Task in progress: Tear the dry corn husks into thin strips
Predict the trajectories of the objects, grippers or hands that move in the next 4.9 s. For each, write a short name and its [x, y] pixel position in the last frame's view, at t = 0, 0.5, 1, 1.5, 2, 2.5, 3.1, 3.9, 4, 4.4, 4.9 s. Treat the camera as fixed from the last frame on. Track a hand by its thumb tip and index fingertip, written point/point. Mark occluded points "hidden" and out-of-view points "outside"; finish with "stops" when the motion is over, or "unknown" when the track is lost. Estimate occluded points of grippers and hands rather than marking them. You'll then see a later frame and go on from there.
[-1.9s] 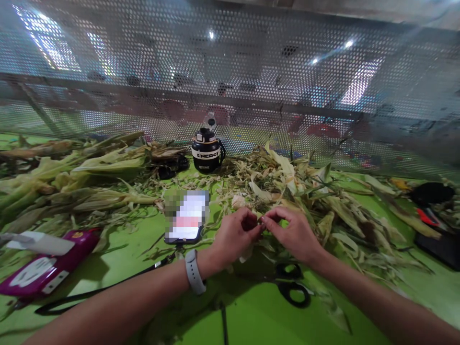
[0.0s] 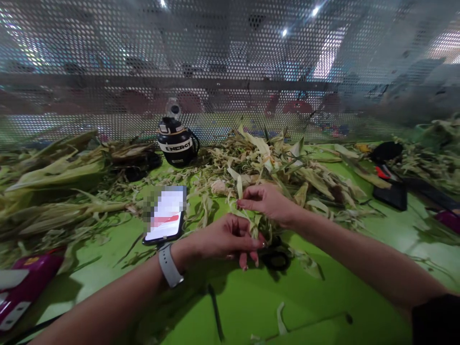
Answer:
pale green corn husk strip: [254, 225] [244, 204] [243, 205] [240, 188] [236, 185] [230, 191] [227, 197] [237, 195] [239, 194] [245, 198] [247, 203]
left hand: [263, 244]/[259, 246] [246, 203]/[250, 223] [252, 213]/[251, 226] [240, 200]/[242, 200] [233, 190]/[234, 193] [235, 192]/[236, 190] [233, 189]/[235, 188] [242, 198]/[240, 211] [243, 198]/[243, 212] [253, 211]/[252, 225] [258, 220]/[251, 226]
right hand: [235, 203]/[244, 206] [240, 192]/[238, 189] [247, 182]/[247, 178] [251, 188]/[250, 190] [245, 194]/[245, 195] [229, 213]/[226, 219] [227, 220]/[234, 227] [245, 193]/[253, 199] [244, 193]/[254, 201] [244, 195]/[236, 200] [240, 195]/[235, 200]

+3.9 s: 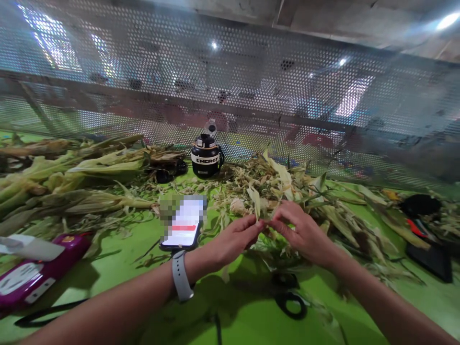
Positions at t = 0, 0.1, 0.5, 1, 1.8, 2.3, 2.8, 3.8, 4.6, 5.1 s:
pale green corn husk strip: [260, 219] [262, 219] [268, 224] [269, 230] [266, 226] [266, 227] [269, 229] [268, 226] [263, 222] [261, 223]
left hand: [266, 224]/[260, 236] [267, 224]/[263, 239] [276, 241]/[270, 255] [280, 251]/[270, 256] [271, 241]/[268, 238] [261, 232]/[267, 228] [266, 246]/[271, 251] [262, 238]/[267, 255] [258, 229]/[267, 239] [259, 234]/[263, 249]
right hand: [269, 220]/[274, 227] [268, 220]/[274, 230] [268, 222]/[257, 224] [264, 221]/[257, 224] [266, 217]/[259, 216] [269, 213]/[260, 214] [265, 218]/[256, 222] [267, 216]/[258, 220] [263, 210]/[254, 216] [259, 210]/[254, 224]

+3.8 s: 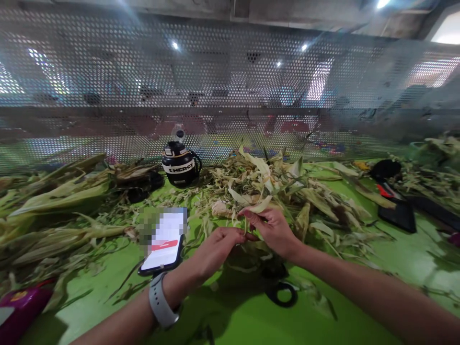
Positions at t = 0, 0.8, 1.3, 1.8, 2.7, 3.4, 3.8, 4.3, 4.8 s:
pale green corn husk strip: [248, 223] [244, 220] [239, 222] [237, 222] [242, 228] [241, 227] [244, 228] [239, 240] [243, 245]
left hand: [243, 237]/[251, 253] [239, 229]/[250, 236] [239, 233]/[245, 248] [231, 221]/[236, 231] [242, 223]/[241, 233] [243, 223]/[241, 233] [242, 222]/[241, 234] [246, 239]/[243, 247] [245, 246]/[244, 258]
right hand: [244, 213]/[238, 219] [240, 208]/[234, 216] [235, 210]/[234, 225] [241, 201]/[243, 218] [248, 209]/[252, 219] [247, 230]/[255, 244] [252, 229]/[263, 245] [253, 227]/[267, 240] [251, 234]/[266, 243]

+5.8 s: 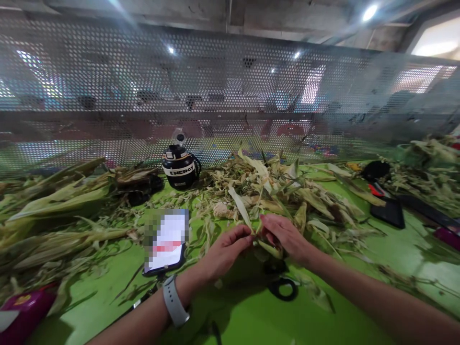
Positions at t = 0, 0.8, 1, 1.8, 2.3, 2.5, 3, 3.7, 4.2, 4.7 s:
pale green corn husk strip: [254, 235] [249, 236] [248, 239] [258, 228] [253, 232] [251, 234] [253, 232] [254, 238] [260, 242] [251, 236]
left hand: [256, 239]/[256, 243] [252, 240]/[245, 231] [251, 241]/[244, 232] [256, 241]/[253, 235] [255, 238]/[254, 243] [249, 239]/[250, 241] [250, 246]/[252, 230] [244, 238]/[252, 237] [260, 239]/[253, 251] [252, 228]/[248, 237]
right hand: [260, 217]/[268, 236] [253, 240]/[250, 239] [252, 242]/[249, 242] [257, 222]/[261, 229] [253, 232]/[256, 232] [252, 237]/[253, 237] [251, 234]/[256, 237] [253, 228]/[262, 236] [257, 222]/[266, 239] [254, 232]/[262, 243]

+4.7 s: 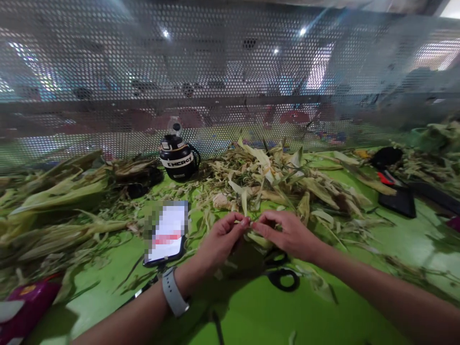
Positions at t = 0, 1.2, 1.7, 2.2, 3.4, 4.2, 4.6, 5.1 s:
pale green corn husk strip: [251, 228] [247, 222] [248, 224] [245, 218] [244, 229] [245, 226] [243, 217] [238, 210]
left hand: [251, 221]/[248, 229] [242, 216]/[245, 220] [236, 212]/[243, 216] [240, 214]/[242, 216] [241, 218]/[237, 228] [240, 212]/[236, 222] [245, 212]/[245, 237] [240, 209]/[247, 216]

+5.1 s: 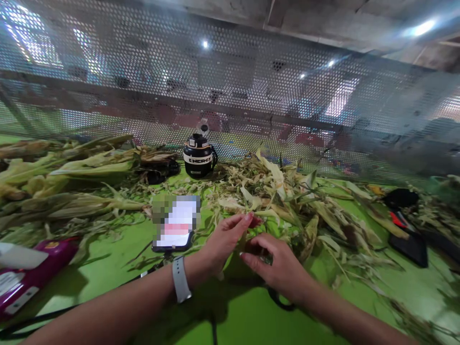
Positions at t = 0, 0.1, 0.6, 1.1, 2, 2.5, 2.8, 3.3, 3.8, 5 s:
pale green corn husk strip: [252, 217] [252, 217] [258, 214] [253, 231] [259, 223] [258, 222] [253, 218] [252, 216] [255, 227] [261, 230]
left hand: [254, 216]/[258, 224] [251, 214]/[255, 224] [249, 215]/[247, 219] [254, 219]/[247, 234] [263, 227]/[255, 231] [260, 228]/[256, 222] [250, 215]/[245, 215] [246, 212]/[240, 213] [257, 224]/[250, 226] [258, 239]/[262, 242]
right hand: [245, 255]/[247, 254] [260, 237]/[260, 223] [272, 222]/[269, 226] [259, 239]/[256, 241] [264, 224]/[266, 227] [262, 224]/[263, 223] [262, 225]/[273, 200] [263, 224]/[279, 197] [261, 234]/[261, 233] [264, 227]/[265, 233]

